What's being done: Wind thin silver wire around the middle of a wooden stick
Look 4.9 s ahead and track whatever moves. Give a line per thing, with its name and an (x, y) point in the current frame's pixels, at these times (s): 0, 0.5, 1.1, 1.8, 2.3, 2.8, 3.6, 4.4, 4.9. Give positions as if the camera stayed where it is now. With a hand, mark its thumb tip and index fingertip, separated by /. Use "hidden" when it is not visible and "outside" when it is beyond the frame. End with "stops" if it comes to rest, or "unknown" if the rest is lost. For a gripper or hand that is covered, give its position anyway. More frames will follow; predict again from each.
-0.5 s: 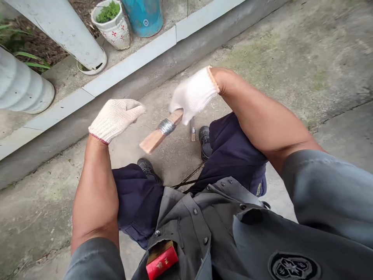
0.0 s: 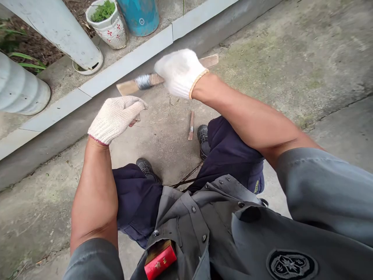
long wooden stick with wire coil: (159, 78) (170, 117) hidden hidden (155, 73) (172, 97) (163, 64) (153, 76) (157, 54)
thin silver wire: (143, 82) (161, 126) (152, 83) (171, 124) (140, 74) (163, 107) (146, 69) (135, 72) (138, 58)
left hand: (144, 105)/(147, 112) (142, 108)/(141, 113) (142, 101)/(148, 105) (142, 103)/(142, 107) (148, 106)/(149, 113) (144, 104)/(147, 108) (146, 98)/(152, 100) (136, 79)/(144, 97) (149, 98)/(155, 104)
right hand: (167, 83)/(169, 79) (172, 116)/(175, 110) unknown

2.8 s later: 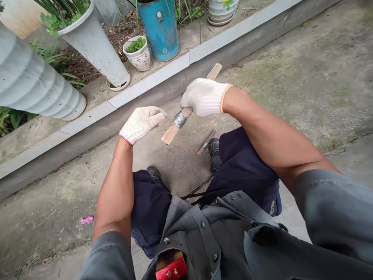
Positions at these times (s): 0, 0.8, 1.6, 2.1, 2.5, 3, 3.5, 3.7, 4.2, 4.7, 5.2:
long wooden stick with wire coil: (188, 111) (182, 84) (174, 94) (178, 77) (189, 110) (178, 75) (190, 112) (182, 105) (180, 87) (186, 109) (176, 91)
thin silver wire: (180, 120) (167, 88) (160, 91) (163, 80) (180, 120) (163, 73) (182, 123) (173, 110) (167, 94) (177, 119) (162, 94)
left hand: (163, 116)/(165, 120) (165, 112)/(170, 113) (160, 96)/(164, 111) (168, 112)/(173, 116) (168, 117)/(167, 119) (167, 109)/(173, 114) (166, 116)/(167, 120) (170, 112)/(170, 120) (165, 112)/(169, 116) (160, 115)/(161, 118) (168, 117)/(172, 119)
right hand: (196, 108)/(193, 109) (178, 87)/(184, 85) (174, 108)/(177, 105) (175, 77)/(178, 75) (180, 110)/(189, 113) (178, 86)/(176, 78) (184, 113)/(191, 112) (186, 112)/(187, 107) (170, 84)/(184, 86) (191, 110)/(191, 109) (179, 93)/(181, 93)

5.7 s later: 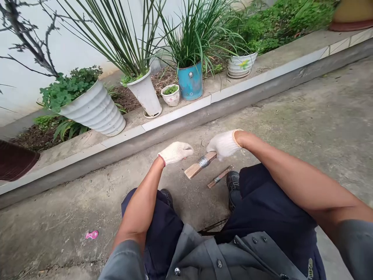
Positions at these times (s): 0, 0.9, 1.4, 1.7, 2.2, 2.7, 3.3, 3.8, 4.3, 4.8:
long wooden stick with wire coil: (205, 132) (212, 149) (207, 124) (205, 123) (202, 122) (210, 146) (209, 125) (203, 143) (210, 130) (204, 132)
thin silver wire: (203, 162) (203, 156) (195, 124) (202, 146) (191, 121) (201, 152) (198, 128) (195, 147) (199, 133) (194, 134)
short wooden wire spool stick: (219, 178) (222, 181) (222, 180) (221, 181) (218, 180) (220, 181) (219, 182) (220, 184) (222, 186) (225, 187)
left hand: (192, 152)/(188, 157) (190, 145)/(190, 149) (194, 147)/(196, 151) (188, 144)/(189, 149) (192, 142)/(195, 147) (188, 145)/(187, 149) (192, 149)/(195, 152) (190, 146)/(188, 151) (194, 151)/(196, 155) (192, 143)/(192, 149)

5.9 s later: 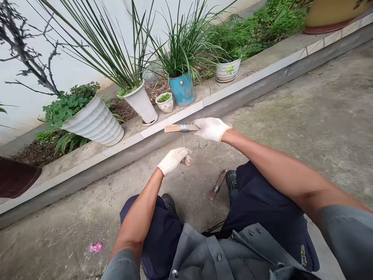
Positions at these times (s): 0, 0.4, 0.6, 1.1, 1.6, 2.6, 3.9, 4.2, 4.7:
long wooden stick with wire coil: (195, 128) (203, 150) (199, 150) (199, 130) (197, 145) (196, 141) (198, 135) (205, 153) (196, 140)
thin silver wire: (184, 128) (197, 157) (193, 156) (190, 135) (189, 149) (188, 143) (189, 139) (198, 161) (187, 142)
left hand: (189, 151)/(191, 155) (183, 155)/(183, 160) (186, 154)/(183, 159) (191, 154)/(192, 156) (187, 150)/(187, 156) (188, 148)/(187, 154) (189, 154)/(192, 158) (188, 157)/(186, 161) (187, 147)/(189, 151)
right hand: (197, 133)/(197, 132) (209, 147)/(207, 148) (207, 153)/(205, 153) (204, 132)/(203, 132) (202, 151)/(202, 149) (200, 148)/(201, 145) (204, 136)/(202, 136) (211, 152)/(209, 153) (200, 147)/(200, 144)

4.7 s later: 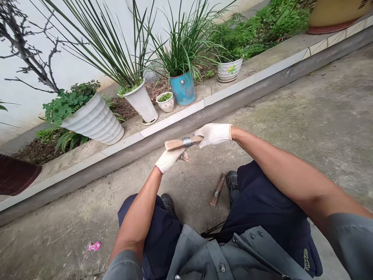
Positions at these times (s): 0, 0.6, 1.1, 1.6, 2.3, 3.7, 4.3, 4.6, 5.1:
long wooden stick with wire coil: (196, 139) (205, 146) (195, 131) (207, 152) (201, 132) (207, 156) (200, 129) (207, 146) (193, 134)
thin silver wire: (186, 142) (198, 153) (185, 132) (200, 160) (191, 136) (201, 163) (189, 132) (200, 151) (183, 134)
left hand: (187, 147)/(189, 151) (186, 153)/(186, 158) (189, 149)/(191, 155) (186, 154)/(185, 160) (194, 159)/(197, 160) (188, 155)/(187, 161) (195, 159)/(197, 164) (188, 154)/(189, 161) (190, 150)/(191, 157)
right hand: (200, 147)/(201, 143) (211, 146)/(208, 146) (198, 140)/(199, 137) (214, 154)/(211, 153) (206, 137)/(205, 135) (217, 157)/(214, 156) (205, 134)/(203, 132) (209, 149)/(208, 147) (196, 141)/(198, 138)

